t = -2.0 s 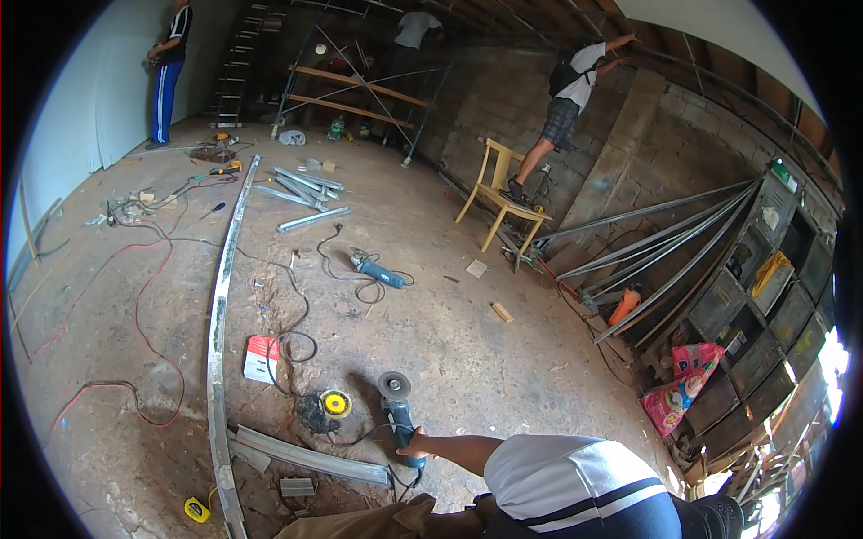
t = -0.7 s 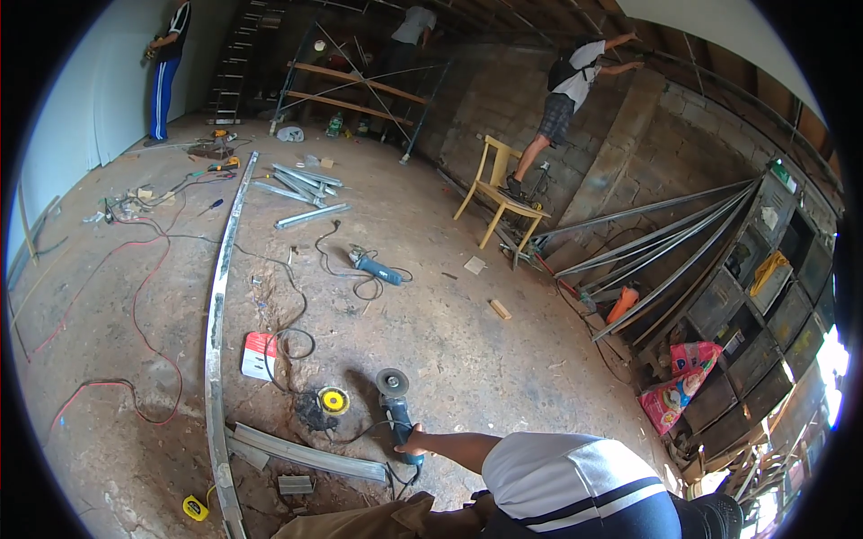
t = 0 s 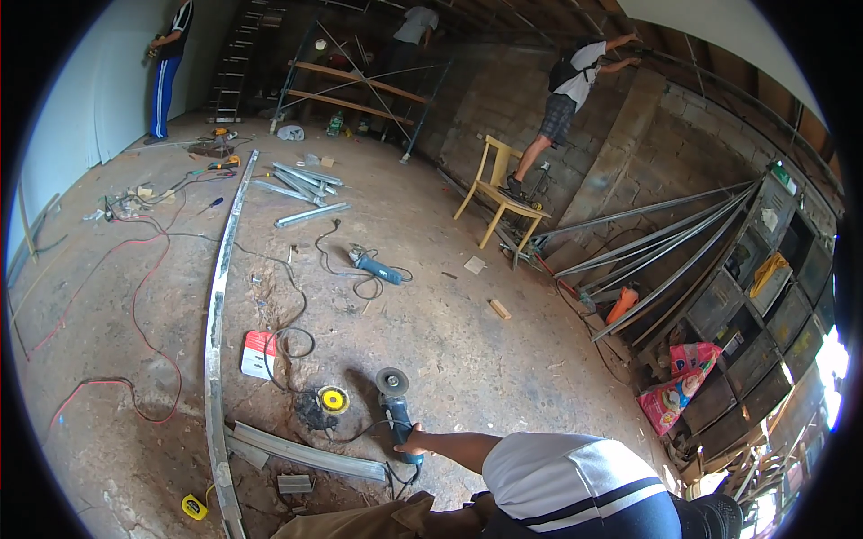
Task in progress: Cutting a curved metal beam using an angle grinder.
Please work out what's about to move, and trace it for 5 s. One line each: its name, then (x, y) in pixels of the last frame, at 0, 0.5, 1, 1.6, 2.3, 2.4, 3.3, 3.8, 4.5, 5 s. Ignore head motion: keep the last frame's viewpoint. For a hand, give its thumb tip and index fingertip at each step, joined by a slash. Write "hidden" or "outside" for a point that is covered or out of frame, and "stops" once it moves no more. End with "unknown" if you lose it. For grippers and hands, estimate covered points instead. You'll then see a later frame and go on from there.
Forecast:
dark blue angle grinder with cutting disc: (399, 415) (401, 415) (401, 414) (399, 414) (399, 424) (409, 419) (416, 388) hidden hidden hidden
left hand: outside outside outside outside outside outside (294, 522)/(266, 515) (275, 527)/(246, 514) unknown
right hand: (392, 449)/(418, 427) (392, 448)/(419, 428) (392, 449)/(418, 428) (391, 448)/(418, 428) (402, 451)/(418, 429) (421, 446)/(418, 433) (392, 408)/(398, 417) (318, 480)/(326, 490) (284, 484)/(291, 496) (260, 467)/(263, 480)

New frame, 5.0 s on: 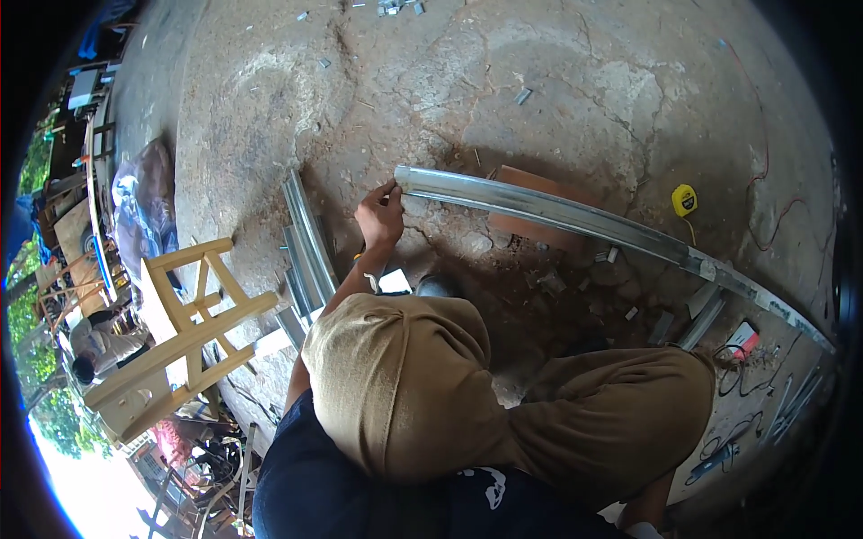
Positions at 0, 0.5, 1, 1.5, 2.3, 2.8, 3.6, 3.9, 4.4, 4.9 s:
dark blue angle grinder with cutting disc: hidden (658, 452) (658, 452) (658, 452) (658, 452) (658, 452) (658, 452) (658, 452) (654, 456) (755, 418)
short galvanized metal channel: (550, 210) (535, 182) (534, 183) (540, 191) (547, 206) (550, 206) (542, 192) (588, 216) stops
left hand: (398, 188)/(392, 180) (371, 170)/(375, 163) (385, 165)/(385, 161) (372, 171)/(372, 166) (397, 184)/(394, 179) (399, 183)/(397, 178) (357, 180)/(352, 167) (373, 74)/(370, 46) (700, 346)/(706, 332) (709, 407)/(718, 385)
right hand: (685, 299)/(668, 284) (644, 251)/(673, 248) (640, 243)/(666, 236) (642, 248)/(666, 241) (653, 253)/(675, 244) (654, 254)/(674, 245) (647, 265)/(675, 250) (658, 436)/(649, 455) (644, 441)/(647, 447) (700, 384)/(731, 388)

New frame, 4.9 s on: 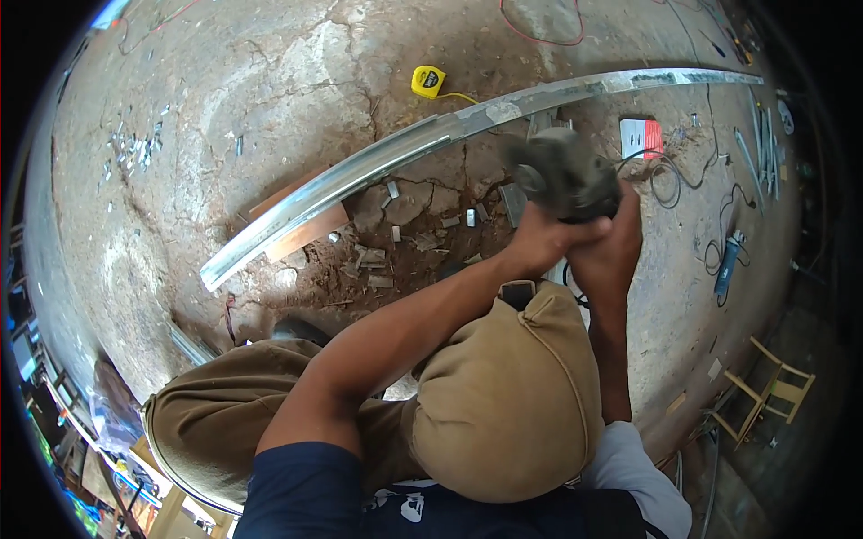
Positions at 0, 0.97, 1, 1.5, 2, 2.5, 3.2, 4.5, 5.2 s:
dark blue angle grinder with cutting disc: (577, 186) (545, 148) (542, 147) (542, 171) (499, 150) (495, 148) (499, 153) (505, 196) (444, 154)
long galvanized metal beam: (526, 102) (526, 102) (526, 102) (526, 102) (526, 102) (526, 102) (526, 102) (457, 141) (439, 146)
short galvanized metal channel: (321, 191) (321, 191) (321, 191) (315, 194) (320, 194) (321, 192) (319, 193) (279, 154) (279, 154)
left hand: (600, 228)/(595, 195) (561, 144)/(552, 157) (564, 142)/(552, 159) (448, 174)/(415, 125) (396, 172)/(369, 136) (394, 170)/(370, 139) (394, 170)/(371, 139) (383, 195)/(379, 159) (399, 183)/(374, 174)
right hand: (569, 215)/(615, 182) (525, 245)/(553, 215) (526, 240)/(556, 209) (569, 178)/(574, 169) (519, 149)/(528, 154) (513, 145)/(523, 156) (513, 147)/(527, 161) (531, 208)/(534, 205) (517, 191)/(525, 191)

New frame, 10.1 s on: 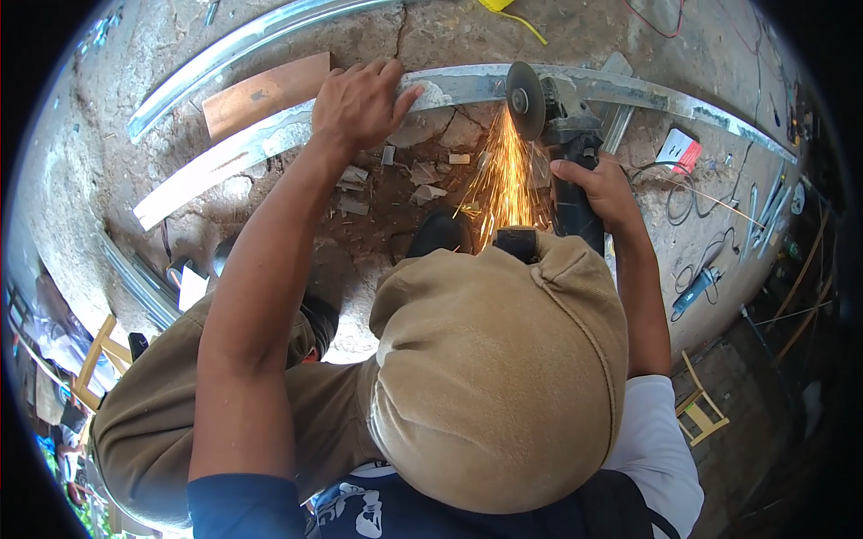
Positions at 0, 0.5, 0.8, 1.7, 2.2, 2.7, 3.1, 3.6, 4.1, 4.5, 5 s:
dark blue angle grinder with cutting disc: (573, 156) (572, 158) (572, 158) (572, 153) (572, 150) (573, 149) (571, 147) (569, 144) (572, 139) (579, 142) (589, 198)
long galvanized metal beam: (495, 82) (494, 83) (494, 83) (493, 83) (491, 82) (492, 82) (490, 83) (490, 82) (492, 82) (500, 83) (529, 70)
left hand: (419, 85)/(389, 80) (417, 82)/(391, 78) (417, 83)/(393, 77) (417, 83)/(393, 78) (417, 82)/(393, 77) (418, 82)/(394, 76) (418, 83)/(394, 77) (417, 83)/(393, 78) (417, 83)/(393, 78) (421, 99)/(401, 67) (391, 95)/(395, 56)
right hand: (557, 166)/(560, 160) (555, 165)/(560, 161) (555, 166)/(558, 161) (554, 163)/(561, 160) (554, 162)/(560, 160) (554, 160)/(560, 158) (553, 154)/(557, 158) (553, 150)/(557, 157) (552, 148)/(560, 151) (566, 149)/(567, 146) (574, 206)/(575, 193)

